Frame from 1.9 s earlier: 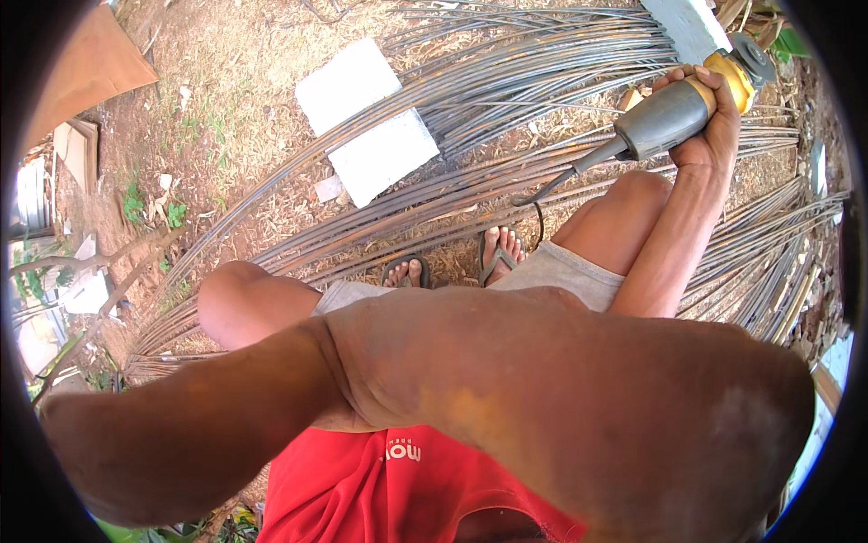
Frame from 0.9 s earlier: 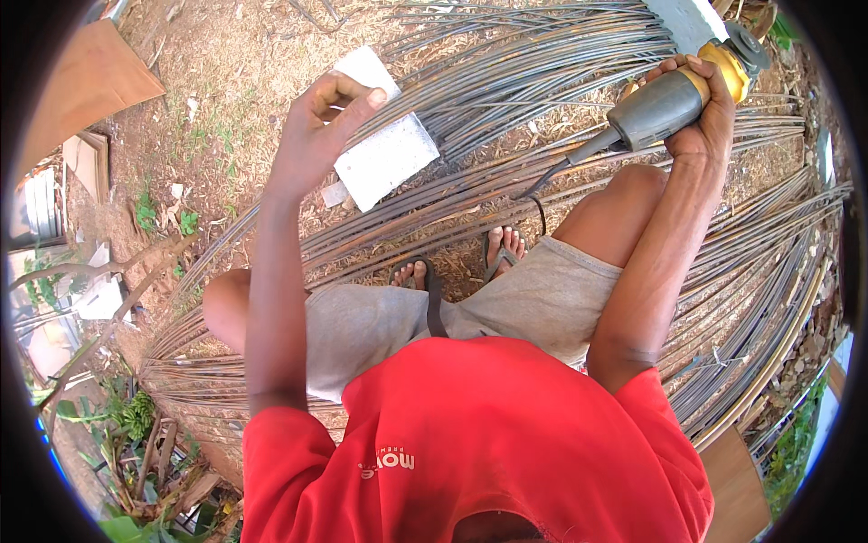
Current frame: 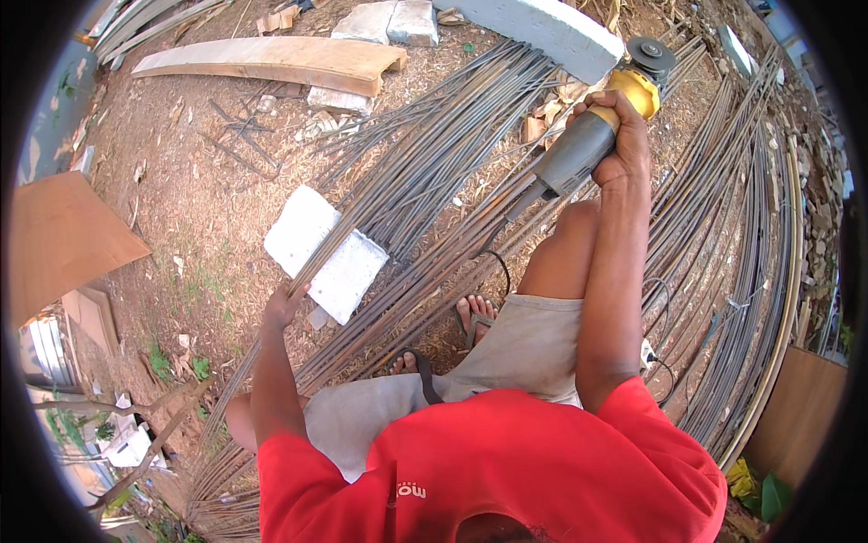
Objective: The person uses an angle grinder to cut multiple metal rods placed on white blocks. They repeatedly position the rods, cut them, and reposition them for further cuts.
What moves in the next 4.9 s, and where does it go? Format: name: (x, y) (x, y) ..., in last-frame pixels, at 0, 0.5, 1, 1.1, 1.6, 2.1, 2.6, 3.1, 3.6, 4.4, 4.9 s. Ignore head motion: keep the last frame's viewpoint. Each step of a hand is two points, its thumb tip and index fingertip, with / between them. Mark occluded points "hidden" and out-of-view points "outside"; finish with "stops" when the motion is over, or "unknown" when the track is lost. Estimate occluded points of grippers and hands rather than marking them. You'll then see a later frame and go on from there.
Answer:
yellow and grey angle grinder: (598, 129) (606, 130) (606, 128) (604, 128) (595, 122) (535, 109) (479, 126) (446, 169) (407, 208) (416, 231) (420, 230)
small bundle of long metal rods: (325, 251) (340, 213) (353, 213) (354, 213) (347, 218) (323, 254) stops
left hand: (309, 286)/(290, 287) (330, 233)/(314, 255) (357, 229)/(332, 232) (357, 230)/(334, 230) (349, 224)/(324, 206) (329, 270)/(289, 272) (327, 272)/(309, 278) (325, 272)/(310, 280) (326, 271)/(313, 285) stops
right hand: (598, 92)/(595, 94) (604, 95)/(602, 98) (603, 96)/(601, 100) (601, 95)/(599, 99) (589, 92)/(587, 94) (517, 82)/(516, 87) (454, 120)/(462, 119) (424, 171)/(432, 166) (396, 224)/(397, 210) (407, 248)/(409, 231) (410, 247)/(414, 229)

